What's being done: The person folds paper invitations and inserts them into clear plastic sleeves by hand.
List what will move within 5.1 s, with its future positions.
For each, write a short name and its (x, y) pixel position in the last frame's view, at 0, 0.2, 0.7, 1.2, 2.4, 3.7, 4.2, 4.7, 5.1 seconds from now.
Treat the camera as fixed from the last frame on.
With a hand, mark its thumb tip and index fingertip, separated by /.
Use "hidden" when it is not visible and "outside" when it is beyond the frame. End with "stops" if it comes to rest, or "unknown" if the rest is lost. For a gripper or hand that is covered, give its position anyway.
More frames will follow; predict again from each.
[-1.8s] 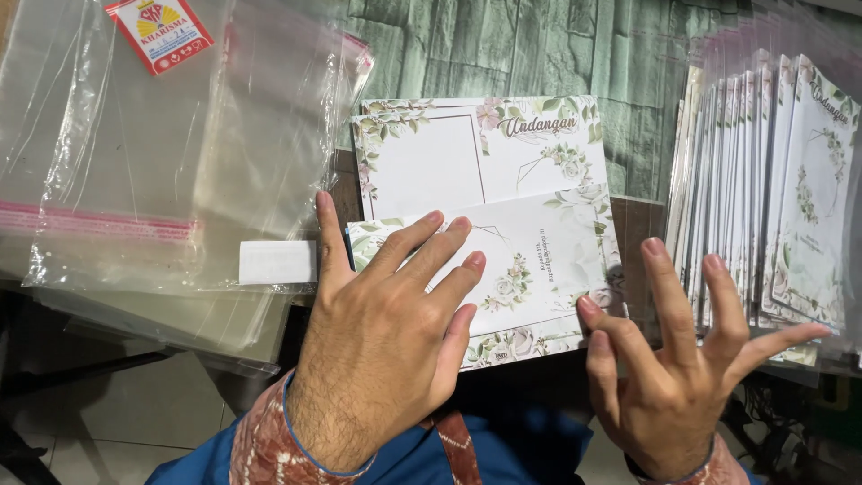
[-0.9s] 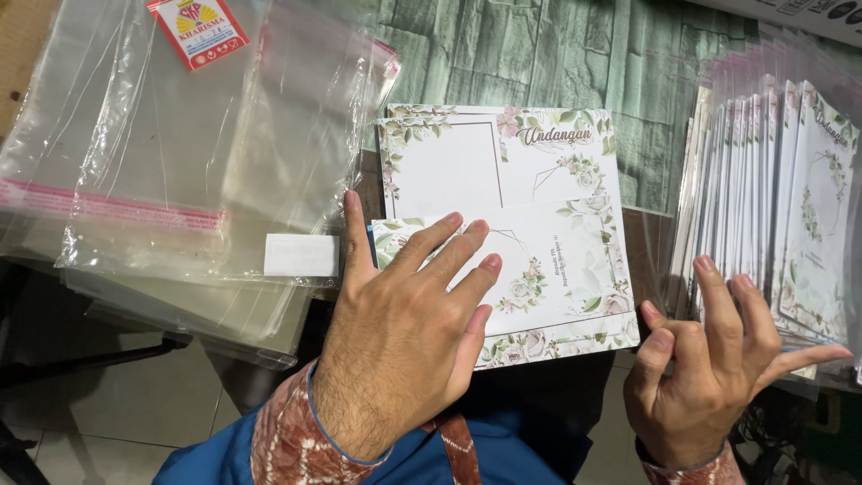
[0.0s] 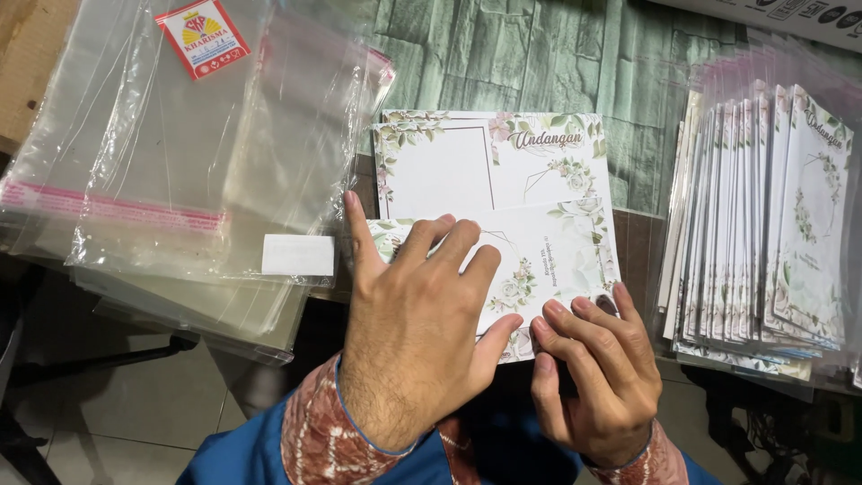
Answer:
folded floral invitation card: (488, 272) (490, 271) (495, 274) (496, 269) (501, 244) (501, 249) (493, 254) (498, 252) (496, 260)
left hand: (521, 325)/(486, 271) (498, 330)/(482, 270) (415, 341)/(484, 268) (498, 397)/(504, 314) (530, 368)/(501, 304) (427, 354)/(429, 299) (387, 353)/(396, 315) (367, 379)/(359, 339) (373, 329)/(396, 292)
right hand: (548, 349)/(535, 328) (544, 340)/(537, 328) (544, 344)/(537, 331) (526, 355)/(533, 330) (533, 345)/(537, 312) (529, 348)/(535, 317) (528, 351)/(532, 315) (515, 355)/(533, 317) (504, 367)/(532, 322)

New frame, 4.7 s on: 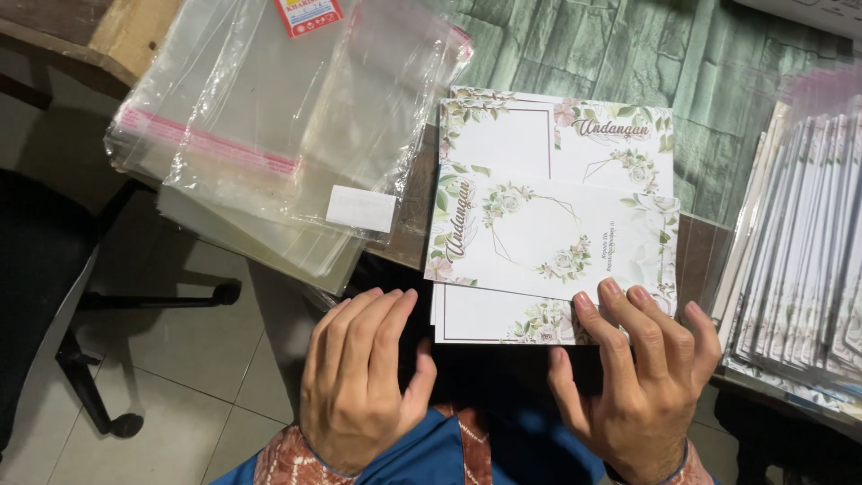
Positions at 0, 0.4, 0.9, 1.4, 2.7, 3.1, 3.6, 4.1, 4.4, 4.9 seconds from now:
folded floral invitation card: (552, 237) (554, 240) (561, 243) (574, 226) (569, 226) (564, 230) (527, 215) (531, 221) (528, 247) (500, 388)
left hand: (411, 336)/(410, 295) (428, 284)/(453, 256) (414, 328)/(463, 287) (449, 349)/(474, 291) (461, 361)/(461, 302) (546, 414)/(569, 290) (532, 391)/(520, 274) (522, 369)/(518, 279) (488, 333)/(529, 291) outside/(475, 458)
right hand: (555, 342)/(580, 305) (544, 351)/(578, 311) (562, 364)/(604, 285) (469, 355)/(483, 284) (639, 285)/(650, 303) (577, 324)/(584, 272) (601, 291)/(611, 308) (662, 302)/(671, 319) (646, 318)/(656, 318) (751, 447)/(723, 370)

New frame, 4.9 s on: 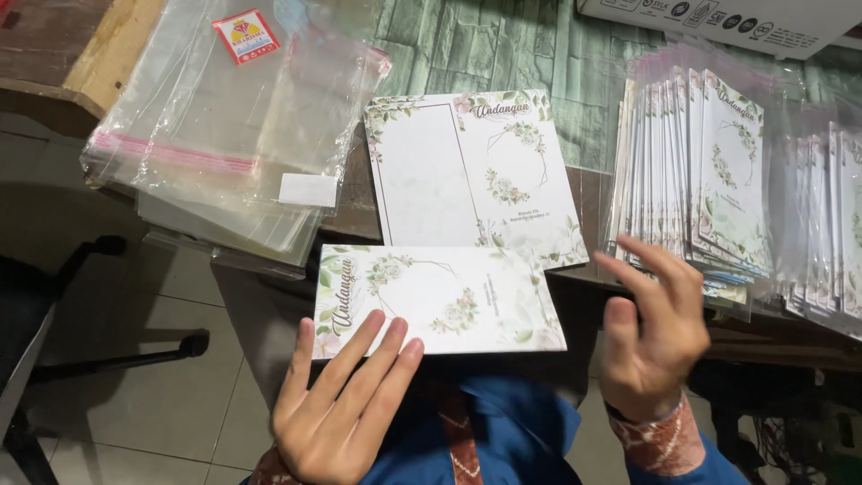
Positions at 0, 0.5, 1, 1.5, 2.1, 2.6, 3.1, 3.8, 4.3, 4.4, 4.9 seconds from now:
folded floral invitation card: (438, 299) (591, 421) (603, 351) (572, 316) (526, 264) (526, 264) (526, 264) (526, 264) (626, 271) (654, 260) (663, 124)
clear plastic sleeve: hidden hidden hidden (275, 220) (411, 311) (495, 330) (522, 375) (423, 375) (478, 413) (464, 421) (435, 412)
left hand: (417, 363)/(421, 345) (564, 435)/(574, 413) (353, 219)/(294, 150) (313, 236)/(323, 208) (432, 367)/(431, 368) (511, 444)/(515, 444) (488, 364)/(505, 301) (483, 240)/(488, 230) (442, 257)/(446, 266) (436, 258)/(436, 267) (462, 254)/(480, 239)
right hand: (622, 298)/(604, 258) (609, 399)/(584, 358) (627, 355)/(619, 317) unknown

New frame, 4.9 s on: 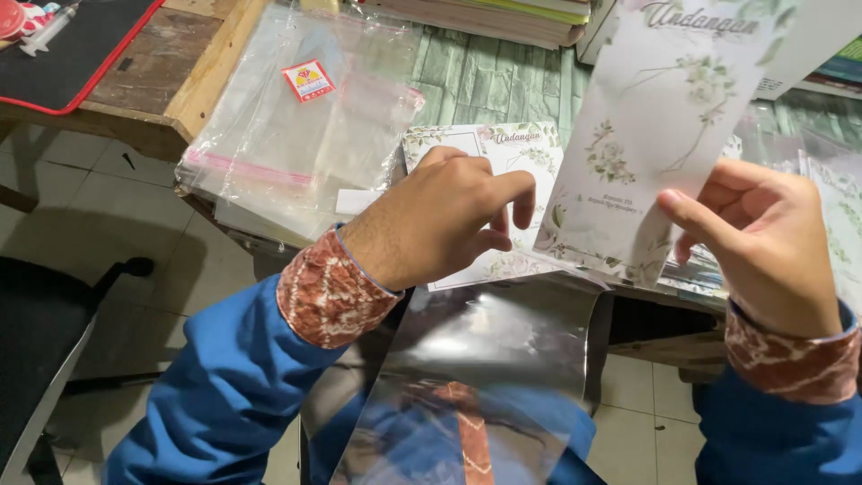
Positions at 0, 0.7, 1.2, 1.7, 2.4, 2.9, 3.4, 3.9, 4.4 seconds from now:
folded floral invitation card: (657, 128) (609, 124) (583, 160) (614, 148) (550, 222) (525, 255) (512, 272) (515, 270) (529, 234)
clear plastic sleeve: (478, 370) (516, 329) (519, 307) (516, 320) (516, 313) (524, 306) (541, 297) (556, 284) (582, 239)
left hand: (498, 239)/(515, 223) (548, 221)/(565, 190) (590, 212)/(589, 189) (510, 240)/(512, 204) (514, 251)/(516, 218) (526, 240)/(527, 209) (531, 245)/(529, 212) (534, 244)/(530, 214) (523, 210)/(513, 180)
right hand: (660, 200)/(654, 191) (603, 205)/(598, 202) (591, 217)/(602, 217) (608, 215)/(591, 199) (640, 192)/(645, 156) (682, 169)/(628, 175) (666, 178)/(602, 195) (705, 176)/(609, 208) (626, 229)/(611, 236)

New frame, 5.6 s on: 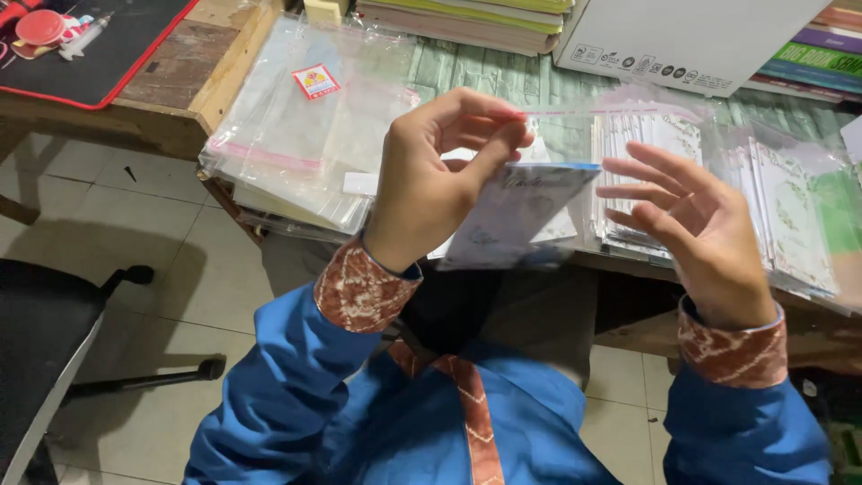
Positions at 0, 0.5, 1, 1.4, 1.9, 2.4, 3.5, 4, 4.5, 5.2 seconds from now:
folded floral invitation card: (515, 216) (615, 196) (734, 204) (814, 215) (796, 216) (784, 206) (784, 206) (784, 206) hidden hidden
clear plastic sleeve: (566, 202) (687, 162) (784, 196) outside (837, 210) (825, 198) hidden hidden hidden hidden
floral invitation sheet: (528, 145) (528, 145) (528, 145) (528, 145) (528, 145) (528, 145) (490, 209) (510, 171) (610, 156) (511, 281)
left hand: (526, 135)/(522, 126) (757, 52)/(705, 64) (813, 28)/(788, 43) (818, 87)/(813, 78) (803, 248)/(806, 223) (777, 241)/(808, 206) (493, 267)/(506, 259) (524, 224)/(523, 209) (438, 172)/(456, 147) (460, 290)/(466, 262)
right hand: (631, 213)/(621, 153) (621, 295)/(614, 239) (772, 296)/(783, 276) outside outside (811, 250)/(807, 257) (603, 254)/(561, 256) (626, 227)/(592, 239) (631, 227)/(659, 214) (608, 254)/(616, 258)

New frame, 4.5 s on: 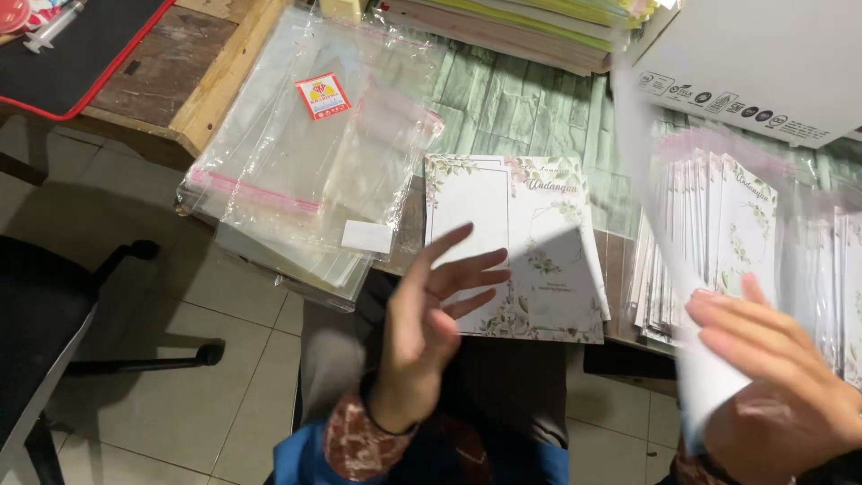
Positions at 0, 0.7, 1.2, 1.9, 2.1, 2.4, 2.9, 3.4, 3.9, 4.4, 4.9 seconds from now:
floral invitation sheet: (667, 256) (524, 409) (510, 436) (533, 435) (531, 433) (529, 431) (535, 431) (567, 395) (569, 397) (561, 388) (583, 379)
left hand: (442, 322)/(474, 232) (461, 401)/(472, 362) (522, 433)/(503, 358) (533, 396)/(525, 361) (529, 392)/(520, 359) (527, 391)/(518, 359) (541, 399)/(539, 364) (495, 402)/(497, 374) (495, 403)/(493, 378) (489, 391)/(489, 370) (472, 382)/(470, 358)
right hand: (681, 347)/(722, 345) (650, 396)/(659, 399) (546, 389)/(563, 386) (555, 374)/(559, 365) (556, 370)/(557, 367) (553, 368)/(555, 364) (562, 365)/(565, 374) (675, 335)/(674, 328) (682, 336)/(679, 333) (673, 333)/(669, 335) (700, 329)/(694, 338)

